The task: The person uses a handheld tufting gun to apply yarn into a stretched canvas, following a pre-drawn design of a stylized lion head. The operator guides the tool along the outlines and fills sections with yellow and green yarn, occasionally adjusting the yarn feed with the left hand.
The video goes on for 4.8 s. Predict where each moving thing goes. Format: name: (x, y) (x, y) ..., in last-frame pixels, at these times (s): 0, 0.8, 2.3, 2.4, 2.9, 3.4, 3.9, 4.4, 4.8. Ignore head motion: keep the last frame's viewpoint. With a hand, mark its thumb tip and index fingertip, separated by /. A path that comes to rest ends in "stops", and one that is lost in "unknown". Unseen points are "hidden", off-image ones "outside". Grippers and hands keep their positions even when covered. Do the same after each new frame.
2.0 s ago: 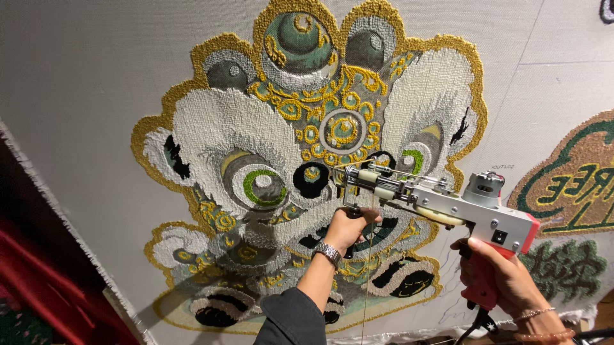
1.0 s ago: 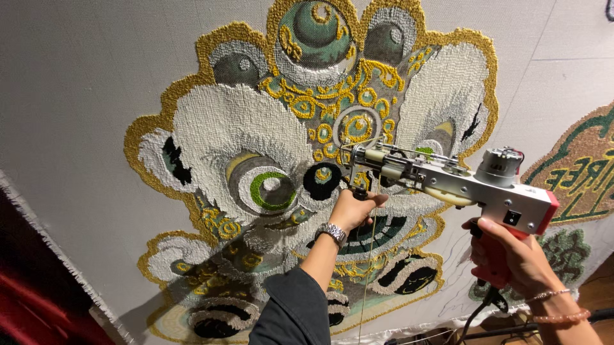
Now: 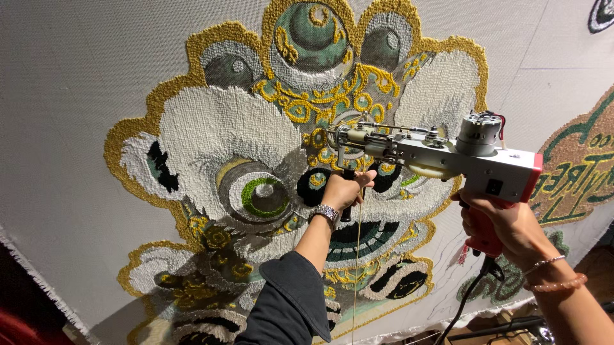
silver and red tufting gun threaded with yarn: (446, 161) (409, 146) (396, 145) (396, 146) (400, 142) (395, 148) (380, 157) (447, 159) (457, 172)
left hand: (374, 174)/(368, 185) (348, 159)/(337, 171) (331, 155)/(326, 162) (331, 156)/(326, 158) (341, 156)/(334, 168) (341, 153)/(325, 151) (336, 159)/(330, 166) (355, 174)/(350, 181) (369, 176)/(355, 185)
right hand: (469, 195)/(464, 201) (414, 179)/(433, 199) (401, 181)/(414, 164) (408, 179)/(422, 163) (446, 170)/(433, 131) (452, 167)/(428, 125) (432, 169)/(408, 133) (469, 197)/(470, 185) (479, 215)/(455, 200)

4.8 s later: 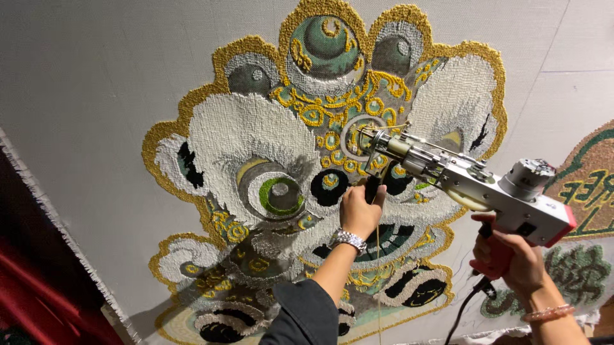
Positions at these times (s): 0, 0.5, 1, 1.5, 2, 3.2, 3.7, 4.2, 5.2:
silver and red tufting gun threaded with yarn: (478, 189) (482, 210) (467, 212) (456, 223) (455, 237) (458, 254) (469, 258) stops
left hand: (387, 187)/(374, 195) (325, 155)/(321, 131) (326, 149)/(324, 127) (330, 160)/(318, 128) (386, 230)/(372, 215) (384, 248)/(386, 248) (396, 248)/(388, 252) (393, 250)/(381, 247) (400, 250)/(388, 254)
right hand: (500, 233)/(476, 217) (498, 248)/(473, 237) (484, 255)/(462, 244) (474, 263)/(452, 254) (475, 277)/(450, 267) (481, 295)/(453, 284) (490, 299)/(463, 292) (491, 298)/(465, 293) (491, 300)/(466, 297)

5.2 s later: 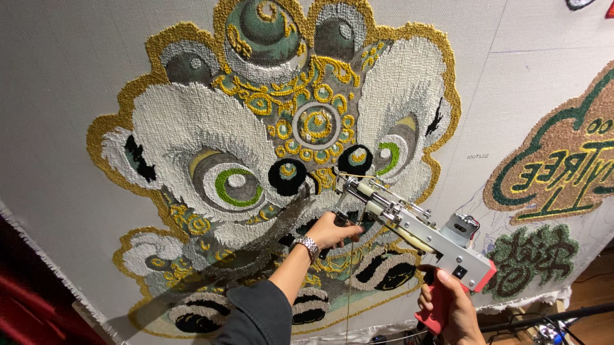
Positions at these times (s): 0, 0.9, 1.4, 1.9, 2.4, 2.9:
silver and red tufting gun threaded with yarn: (424, 237) (423, 238) (423, 237) (405, 257) (410, 322) (436, 343)
left hand: (360, 229)/(350, 234) (361, 228)/(351, 236) (359, 229)/(350, 236) (351, 231)/(344, 237) (391, 256)/(404, 260) (440, 296)/(437, 282)
right hand: (441, 272)/(422, 271) (441, 273)/(421, 272) (440, 274)/(420, 272) (417, 301)/(416, 292) (427, 270)/(425, 256) (489, 274)/(481, 278)

